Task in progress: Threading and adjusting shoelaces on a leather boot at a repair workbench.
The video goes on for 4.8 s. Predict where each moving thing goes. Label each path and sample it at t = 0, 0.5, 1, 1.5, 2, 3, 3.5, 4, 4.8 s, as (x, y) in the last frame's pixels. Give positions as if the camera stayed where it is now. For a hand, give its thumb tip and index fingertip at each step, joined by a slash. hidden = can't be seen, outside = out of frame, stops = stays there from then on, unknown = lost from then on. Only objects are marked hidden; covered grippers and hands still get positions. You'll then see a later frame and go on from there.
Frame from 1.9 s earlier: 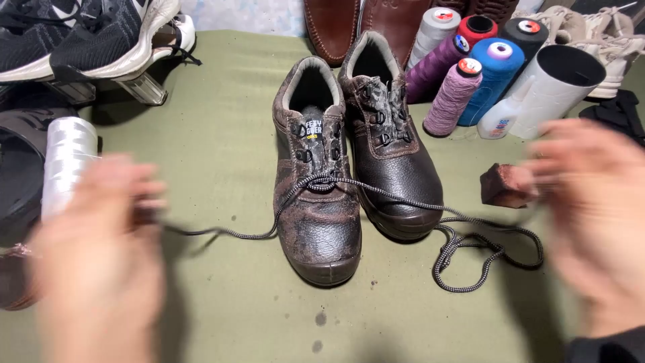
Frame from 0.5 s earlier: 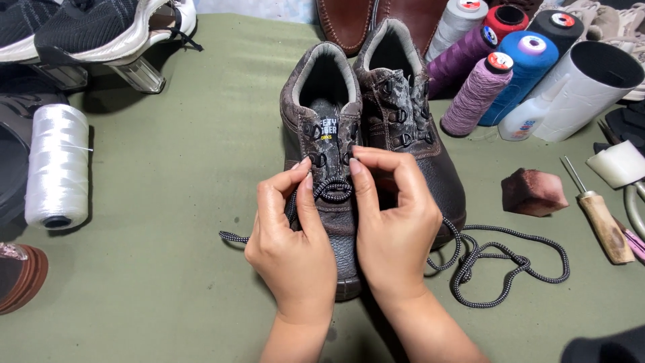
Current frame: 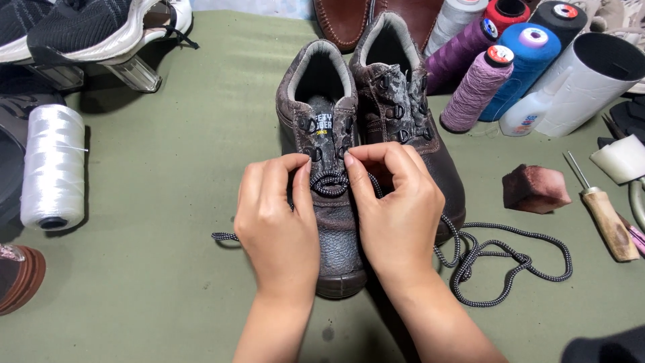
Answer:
left hand: (301, 163)/(303, 163) (315, 157)/(313, 160) (315, 171)/(313, 167) (308, 163)/(307, 163) (300, 159)/(302, 155) (316, 158)/(316, 144) (315, 170)/(321, 154) (314, 159)/(323, 150) (308, 164)/(323, 150)
right hand: (351, 157)/(351, 161) (349, 160)/(345, 158) (351, 162)/(345, 154) (341, 159)/(331, 151) (345, 154)/(342, 149) (356, 159)/(353, 150) (356, 172)/(354, 152) (355, 161)/(349, 150) (354, 160)/(351, 154)

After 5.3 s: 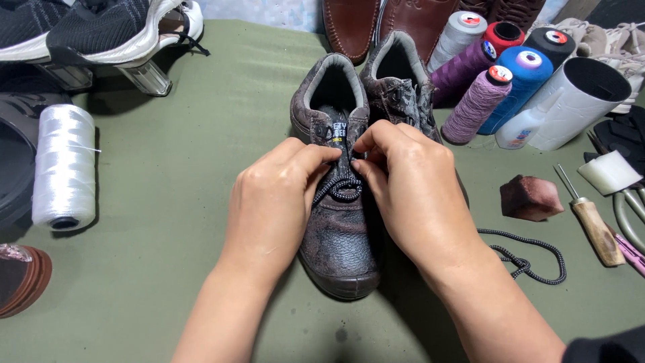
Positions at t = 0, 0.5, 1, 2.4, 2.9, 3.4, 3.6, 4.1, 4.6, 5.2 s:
left hand: (327, 170)/(336, 155) (332, 174)/(335, 156) (335, 164)/(337, 150) (345, 168)/(337, 158) (345, 160)/(318, 172) (345, 161)/(330, 167) (347, 166)/(335, 167) (333, 174)/(339, 146) (342, 170)/(335, 157) (347, 169)/(332, 158)
right hand: (360, 164)/(358, 156) (356, 171)/(362, 162) (367, 170)/(370, 168) (361, 163)/(356, 163) (356, 168)/(357, 159) (358, 162)/(355, 156) (354, 159)/(354, 158) (364, 164)/(347, 154) (366, 158)/(363, 151) (369, 154)/(376, 162)

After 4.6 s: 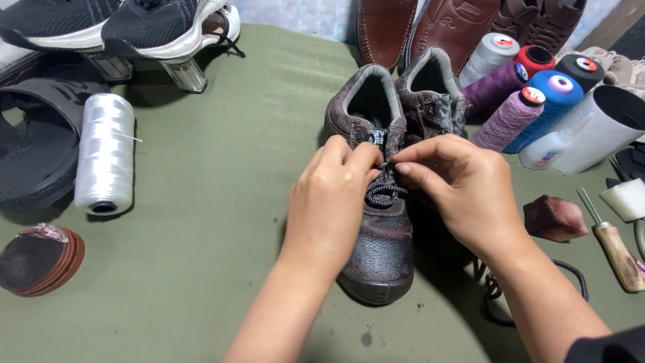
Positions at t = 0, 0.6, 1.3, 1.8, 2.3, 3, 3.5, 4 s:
black and white speckled shoelace: (382, 194) (389, 193) (399, 196) (397, 202) stops
left hand: (376, 177)/(371, 163) (382, 176)/(370, 164) (394, 170)/(396, 158) (394, 177)/(379, 182) (395, 173)/(389, 173) (391, 168)/(394, 169) (395, 170)/(393, 163) (396, 171)/(393, 163)
right hand: (401, 167)/(399, 160) (404, 163)/(409, 171) (408, 179)/(415, 161) (405, 185)/(410, 194) (412, 193)/(406, 178) (413, 177)/(405, 172) (418, 173)/(408, 170) (416, 168)/(406, 162)

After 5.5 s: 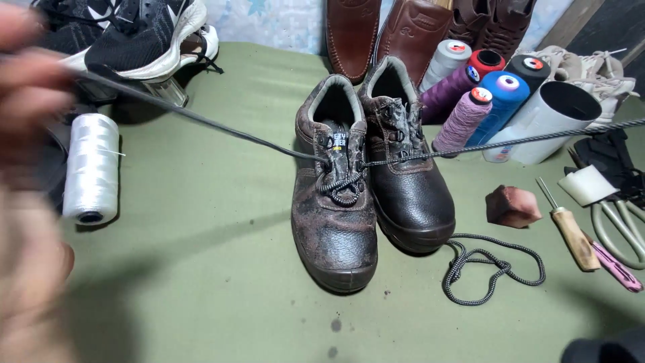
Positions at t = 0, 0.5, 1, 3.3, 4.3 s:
black and white speckled shoelace: (344, 188) (345, 186) (346, 184) (343, 177) (341, 170)
scuffed brown leather boot: (336, 188) (336, 188) (336, 188) (336, 188) (338, 172)

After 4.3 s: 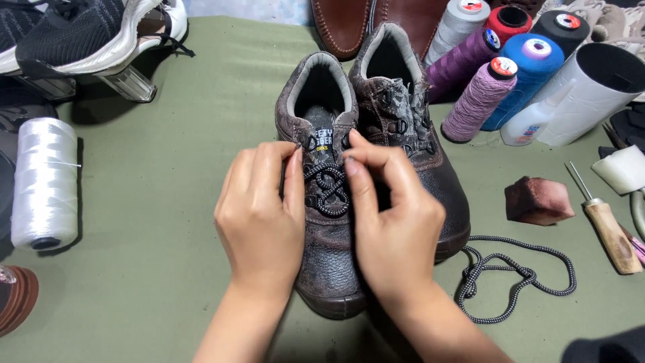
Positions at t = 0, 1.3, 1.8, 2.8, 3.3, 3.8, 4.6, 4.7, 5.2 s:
black and white speckled shoelace: (329, 190) (332, 191) (333, 191) (332, 190) (332, 191) (336, 189) (341, 190) (338, 189) (343, 188)
left hand: (291, 152)/(293, 157) (307, 155)/(309, 161) (292, 161)/(299, 156) (303, 157)/(317, 126) (307, 144)/(311, 138) (316, 152)/(325, 144) (330, 163)/(333, 138) (326, 160)/(332, 139) (333, 159)/(332, 145)
right hand: (354, 162)/(349, 159) (362, 154)/(352, 143) (373, 150)/(355, 140) (361, 142)/(354, 130) (363, 152)/(353, 140) (357, 153)/(353, 138) (354, 150)/(346, 146) (346, 148)/(338, 144) (362, 151)/(354, 143)

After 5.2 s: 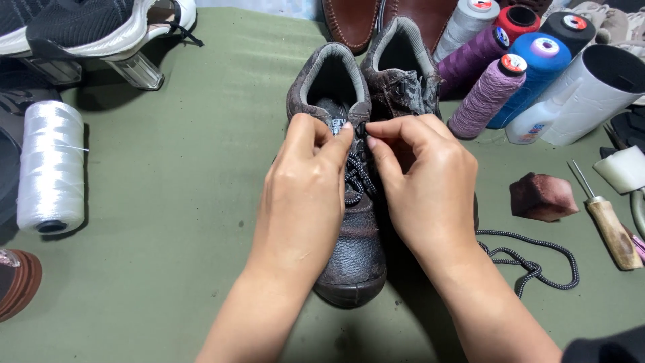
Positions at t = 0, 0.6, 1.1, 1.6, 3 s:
black and white speckled shoelace: (357, 176) (357, 177) (352, 176) (353, 176) (339, 176)
left hand: (349, 146)/(347, 133) (354, 140)/(340, 158) (349, 139)/(341, 158) (351, 161)/(346, 134) (313, 126)/(308, 122)
right hand: (376, 140)/(369, 132) (378, 139)/(370, 134) (370, 145)/(362, 134) (373, 143)/(363, 133) (347, 131)/(352, 131)

